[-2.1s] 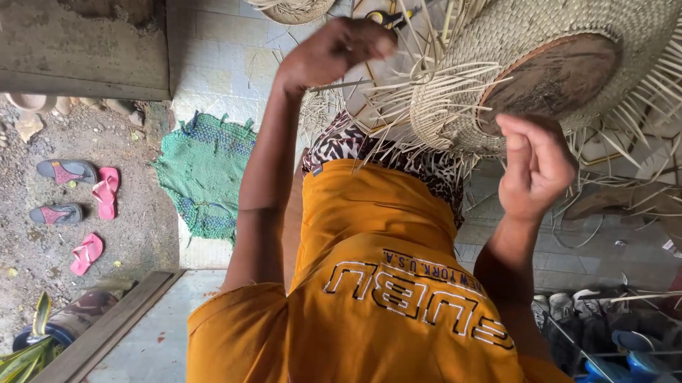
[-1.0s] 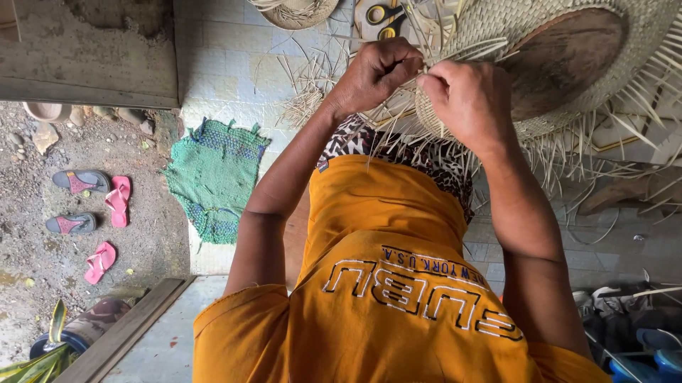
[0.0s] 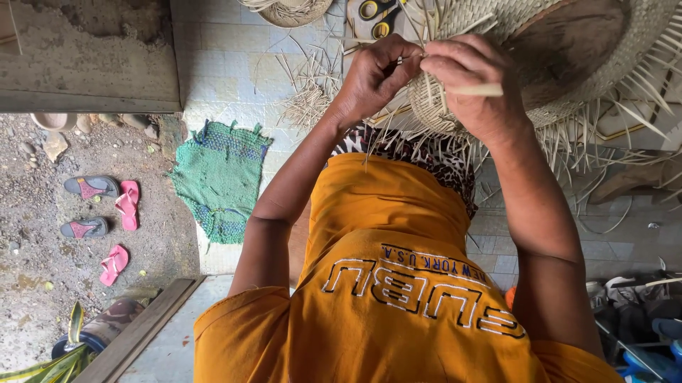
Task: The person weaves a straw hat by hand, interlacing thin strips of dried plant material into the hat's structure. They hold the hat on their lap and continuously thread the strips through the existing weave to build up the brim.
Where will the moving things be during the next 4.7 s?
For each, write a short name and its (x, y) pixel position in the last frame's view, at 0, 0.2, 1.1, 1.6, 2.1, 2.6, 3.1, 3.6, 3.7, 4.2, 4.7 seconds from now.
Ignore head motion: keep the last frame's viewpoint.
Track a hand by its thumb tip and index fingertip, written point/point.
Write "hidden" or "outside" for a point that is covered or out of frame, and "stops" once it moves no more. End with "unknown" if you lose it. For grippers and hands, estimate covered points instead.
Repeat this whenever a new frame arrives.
woven straw hat on a wooden form: (552, 45) (556, 46) (554, 50) (560, 7) outside (525, 0) outside outside outside outside outside
left hand: (417, 58)/(421, 68) (425, 65)/(426, 66) (428, 57)/(435, 57) (419, 44)/(421, 31) (424, 40)/(408, 58) (404, 37)/(403, 49) (413, 42)/(419, 42) (417, 35)/(416, 49) (422, 38)/(420, 49) (429, 48)/(424, 56) (429, 51)/(426, 34)
right hand: (428, 57)/(426, 56) (421, 40)/(429, 41) (425, 57)/(433, 57) (436, 41)/(434, 29) (382, 76)/(381, 69) (425, 37)/(439, 37) (421, 43)/(422, 38) (426, 37)/(428, 33) (435, 34)/(429, 34) (428, 42)/(431, 40) (441, 27)/(437, 21)

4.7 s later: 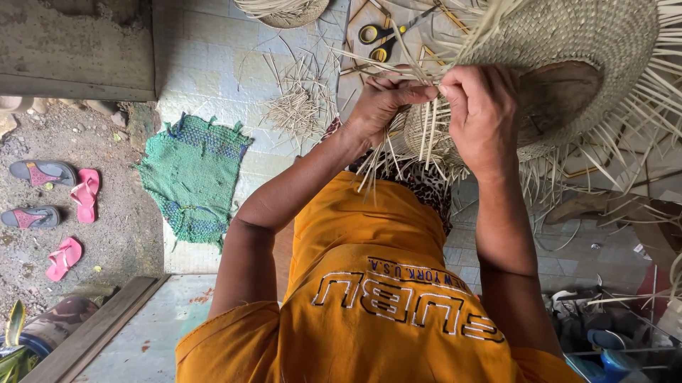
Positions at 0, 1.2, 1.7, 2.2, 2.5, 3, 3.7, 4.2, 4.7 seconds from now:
left hand: (431, 98)/(429, 83) (417, 84)/(409, 92) (410, 106)/(416, 106) (420, 98)/(413, 110) (421, 96)/(418, 103) (426, 92)/(411, 101) (428, 86)/(418, 99) (439, 84)/(417, 99) (436, 85)/(439, 80)
right hand: (446, 82)/(444, 77) (413, 105)/(430, 108) (430, 101)/(432, 123) (414, 107)/(426, 132) (422, 107)/(431, 113) (434, 99)/(439, 81) (435, 87)/(444, 80) (440, 87)/(449, 89) (444, 83)/(447, 66)

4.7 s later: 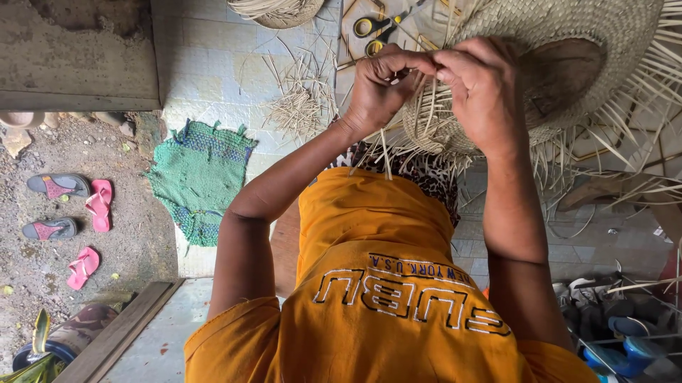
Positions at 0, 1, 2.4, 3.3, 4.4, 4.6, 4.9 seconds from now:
left hand: (428, 72)/(431, 67) (419, 70)/(414, 81) (434, 69)/(439, 73) (437, 70)/(437, 62) (415, 57)/(409, 68) (422, 63)/(418, 75) (424, 66)/(424, 77)
right hand: (437, 70)/(439, 52) (442, 46)/(456, 56) (440, 60)/(437, 68) (458, 57)/(452, 57) (416, 74)/(432, 85) (440, 54)/(453, 67) (433, 71)/(443, 49)

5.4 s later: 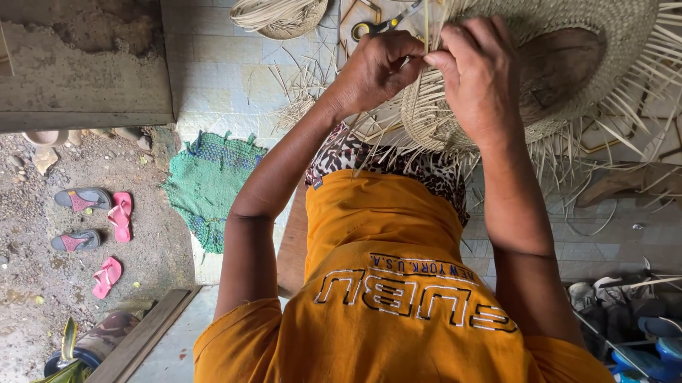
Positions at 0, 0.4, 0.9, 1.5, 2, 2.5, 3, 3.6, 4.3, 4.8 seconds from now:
woven straw hat on a wooden form: (537, 53) (539, 53) (538, 52) (536, 52) (536, 55) (530, 51) (531, 47) (533, 44) (519, 47) (523, 47)
left hand: (426, 57)/(420, 68) (426, 56)/(420, 67) (431, 66)/(432, 50) (439, 46)/(405, 56) (416, 50)/(409, 61) (425, 51)/(414, 66) (432, 48)/(412, 62) (438, 55)/(434, 52) (419, 40)/(415, 53) (418, 48)/(406, 60)
right hand: (426, 48)/(439, 41) (431, 45)/(446, 42) (440, 45)/(433, 38) (410, 63)/(415, 64) (432, 44)/(447, 53) (431, 53)/(434, 52) (435, 47)/(434, 52) (442, 41)/(440, 35) (404, 71)/(424, 71) (437, 32)/(449, 37)

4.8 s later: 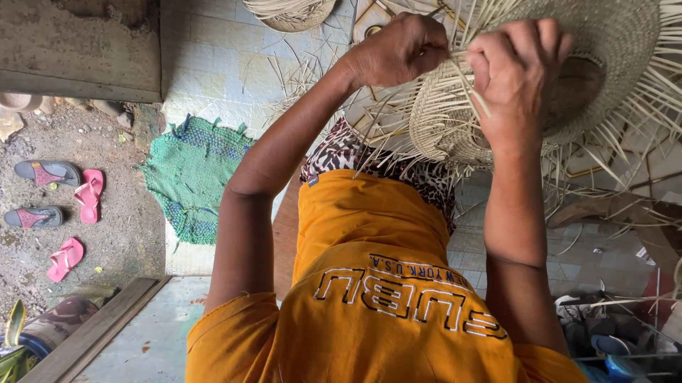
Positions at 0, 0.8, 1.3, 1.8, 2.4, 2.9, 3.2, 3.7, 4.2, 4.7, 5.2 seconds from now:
woven straw hat on a wooden form: (546, 70) (539, 71) (539, 71) (544, 71) (539, 70) (553, 72) (557, 71) (563, 72) (565, 72) (554, 72) (556, 74)
left hand: (443, 58)/(430, 68) (451, 56)/(438, 67) (464, 51)/(436, 67) (462, 51)/(461, 37) (441, 42)/(431, 58) (451, 53)/(443, 66) (457, 53)/(456, 62) (458, 59)/(458, 63) (468, 59)/(467, 49) (484, 33)/(447, 48) (433, 40)/(453, 45)
right hand: (465, 45)/(476, 51) (458, 51)/(462, 54) (454, 51)/(463, 61) (465, 54)/(465, 46) (434, 64)/(450, 81) (459, 65)/(470, 37) (474, 53)/(467, 55) (475, 44)/(480, 49) (484, 45)/(481, 38) (451, 59)/(457, 59) (474, 46)/(484, 54)

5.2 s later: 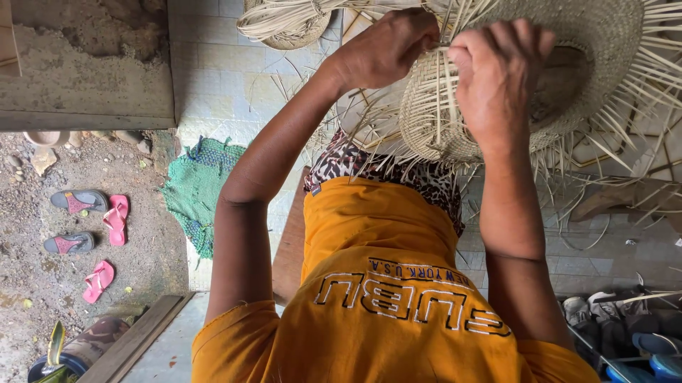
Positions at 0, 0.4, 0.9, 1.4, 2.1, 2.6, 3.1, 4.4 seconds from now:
left hand: (409, 44)/(429, 47) (434, 48)/(433, 60) (438, 44)/(443, 54) (449, 44)/(445, 54) (450, 31)/(438, 34) (434, 34)/(426, 48) (430, 42)/(429, 52) (453, 49)/(451, 40)
right hand: (449, 46)/(459, 51) (438, 54)/(449, 25) (449, 33)/(458, 36) (449, 40)/(460, 42) (442, 37)/(449, 43) (420, 62)/(446, 66) (441, 58)/(454, 23) (456, 33)/(458, 33)

